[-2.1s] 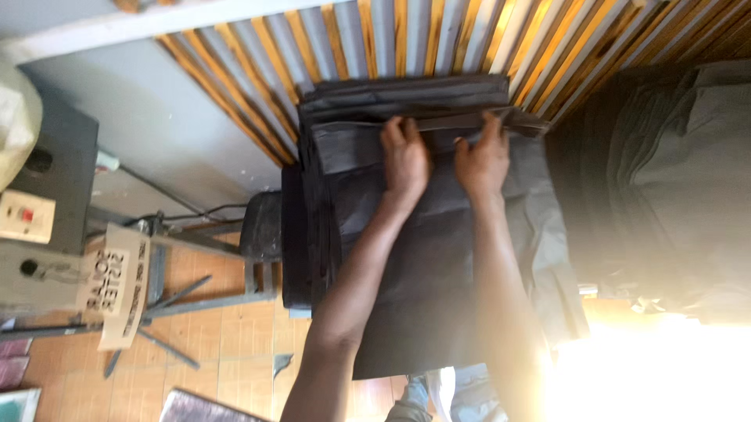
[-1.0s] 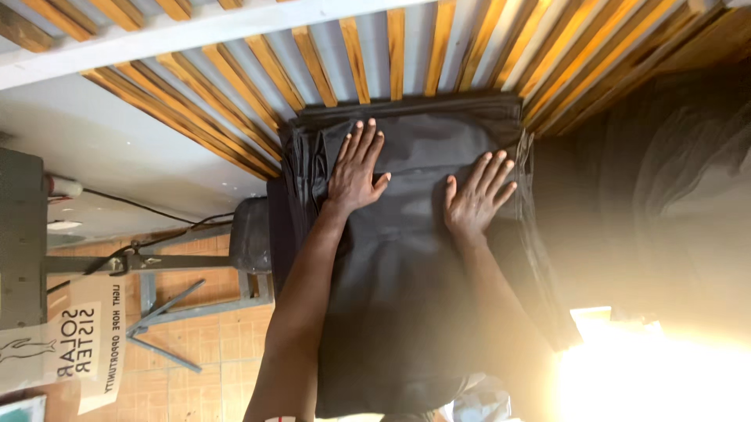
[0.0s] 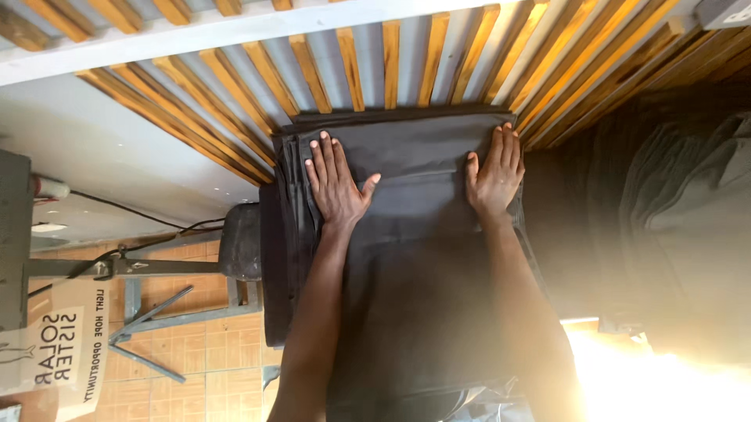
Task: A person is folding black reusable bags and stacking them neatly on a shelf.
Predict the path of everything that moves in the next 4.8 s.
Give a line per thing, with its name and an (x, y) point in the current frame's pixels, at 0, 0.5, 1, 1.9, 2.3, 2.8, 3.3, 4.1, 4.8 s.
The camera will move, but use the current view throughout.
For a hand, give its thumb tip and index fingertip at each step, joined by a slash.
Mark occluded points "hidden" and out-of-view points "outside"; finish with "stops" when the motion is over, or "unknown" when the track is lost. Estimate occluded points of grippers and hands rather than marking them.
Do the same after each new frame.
black reusable bag: (420, 252) (419, 247) (415, 252) (409, 240) (412, 247) stops
left hand: (383, 178)/(336, 142) (387, 168)/(345, 137) (372, 168)/(340, 137) (352, 149)/(327, 123) (351, 154)/(326, 129) (415, 264)/(391, 227) (414, 286)/(395, 250) (416, 322)/(403, 289) (433, 374)/(402, 351)
right hand: (469, 154)/(497, 129) (471, 154)/(501, 129) (469, 160)/(498, 136) (464, 141)/(492, 126) (462, 158)/(499, 136) (409, 256)/(436, 228) (409, 278)/(430, 251) (412, 315)/(431, 287) (460, 367)/(485, 336)

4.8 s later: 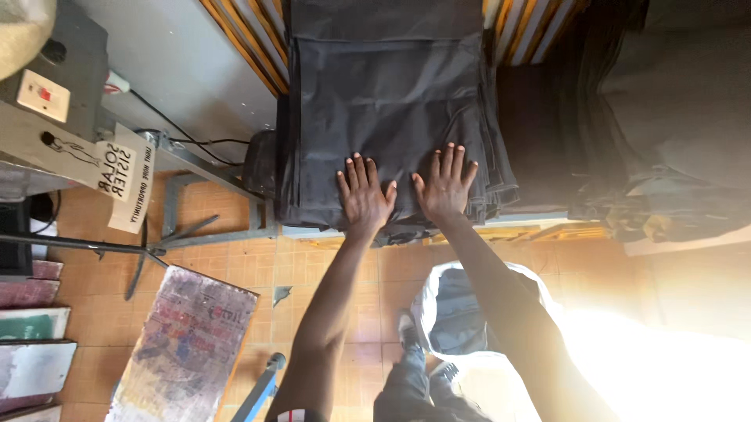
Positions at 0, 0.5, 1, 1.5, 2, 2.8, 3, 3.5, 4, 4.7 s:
black reusable bag: hidden hidden hidden hidden hidden (486, 307) (483, 307) (481, 314) (485, 311) (449, 335)
left hand: (394, 184)/(370, 160) (394, 186)/(369, 162) (408, 218)/(387, 199) (470, 306)/(459, 286) (474, 318)/(472, 301) (479, 308)/(477, 297) (473, 308)/(471, 297) (471, 311)/(467, 305) (474, 313)/(471, 311) (441, 319)/(436, 323)
right hand: (414, 173)/(437, 153) (412, 176)/(436, 156) (427, 245)/(443, 213) (502, 312)/(510, 287) (502, 333)/(512, 313) (496, 310)/(495, 300) (489, 307)/(488, 300) (491, 316)/(490, 311) (482, 319)/(483, 311) (474, 328)/(481, 316)

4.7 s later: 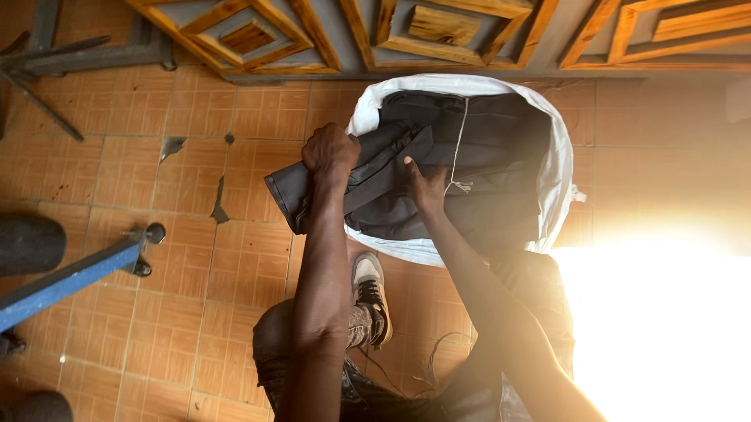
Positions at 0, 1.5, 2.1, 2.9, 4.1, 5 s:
black reusable bag: (361, 170) (434, 174) (451, 181) (429, 179) (427, 173) (406, 139)
left hand: (347, 133)/(340, 143) (428, 148)/(413, 163) (458, 170)/(452, 139) (420, 119)/(407, 137) (406, 96)/(406, 95) (363, 65)/(366, 59)
right hand: (409, 156)/(435, 156) (466, 199)/(469, 163) (477, 148)/(477, 145) (451, 172)/(439, 140) (452, 99)/(466, 74) (430, 50)/(432, 43)

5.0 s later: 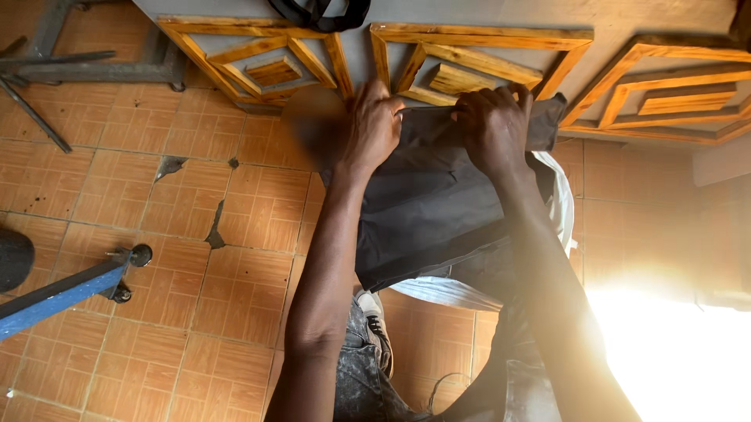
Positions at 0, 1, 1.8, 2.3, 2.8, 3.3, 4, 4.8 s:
black reusable bag: (432, 188) outside hidden hidden hidden outside outside outside
left hand: (398, 119)/(401, 114) outside unknown
right hand: (460, 112)/(462, 107) outside unknown

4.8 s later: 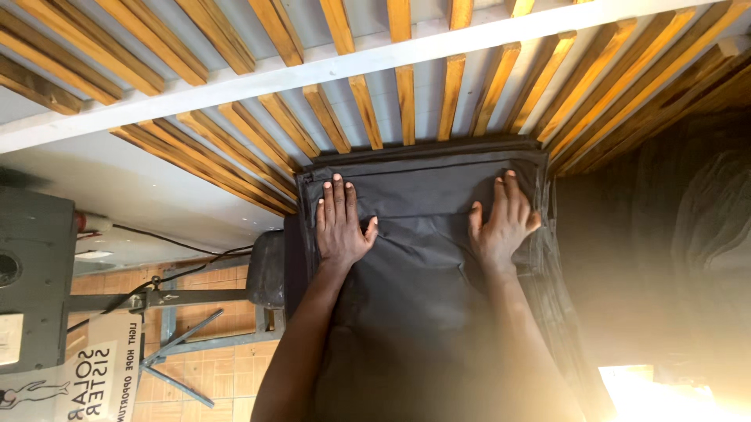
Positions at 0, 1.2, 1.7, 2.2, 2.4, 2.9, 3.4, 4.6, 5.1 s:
black reusable bag: (425, 287) (430, 273) (440, 271) (435, 269) (434, 264) (430, 248) (429, 253) (435, 261) (425, 258)
left hand: (377, 218)/(350, 186) (378, 222)/(351, 190) (418, 348)/(402, 294) (409, 361)/(396, 312) (408, 359)/(396, 310) (457, 376)/(432, 343) outside/(421, 390) outside/(390, 415) outside/(337, 420)
right hand: (477, 201)/(498, 181) (455, 244)/(488, 220) (441, 258)/(482, 230) (438, 271)/(478, 234) (442, 315)/(470, 282) (441, 357)/(463, 319) (457, 392)/(478, 354) outside/(570, 407) outside/(565, 404)

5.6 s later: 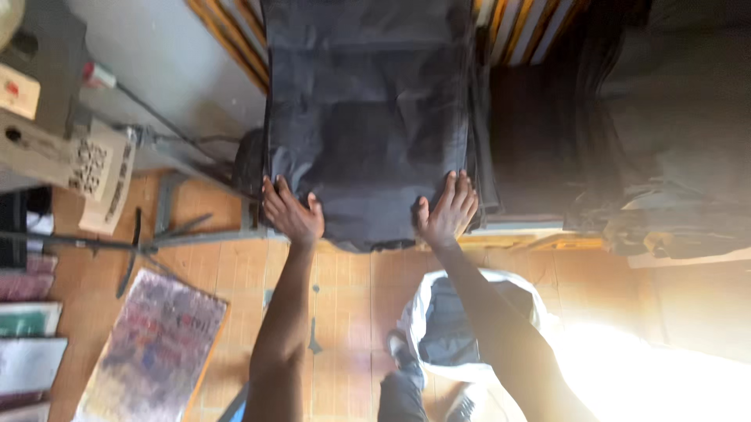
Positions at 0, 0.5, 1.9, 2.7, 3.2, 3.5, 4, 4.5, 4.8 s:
black reusable bag: hidden hidden hidden hidden hidden (477, 326) (470, 313) (467, 307) (465, 314)
left hand: (313, 193)/(280, 178) (316, 184)/(282, 170) (338, 203)/(321, 182) (468, 353)/(464, 341) (460, 328)/(458, 320) (464, 317)/(465, 310) (457, 303)/(440, 290) (451, 300)/(439, 295) (451, 309)/(445, 307)
right hand: (420, 199)/(452, 173) (421, 183)/(452, 160) (394, 222)/(422, 194) (512, 363)/(515, 338) (492, 334)/(498, 320) (485, 323)/(486, 312) (468, 312)/(476, 304) (467, 322)/(475, 304) (474, 320)/(478, 303)

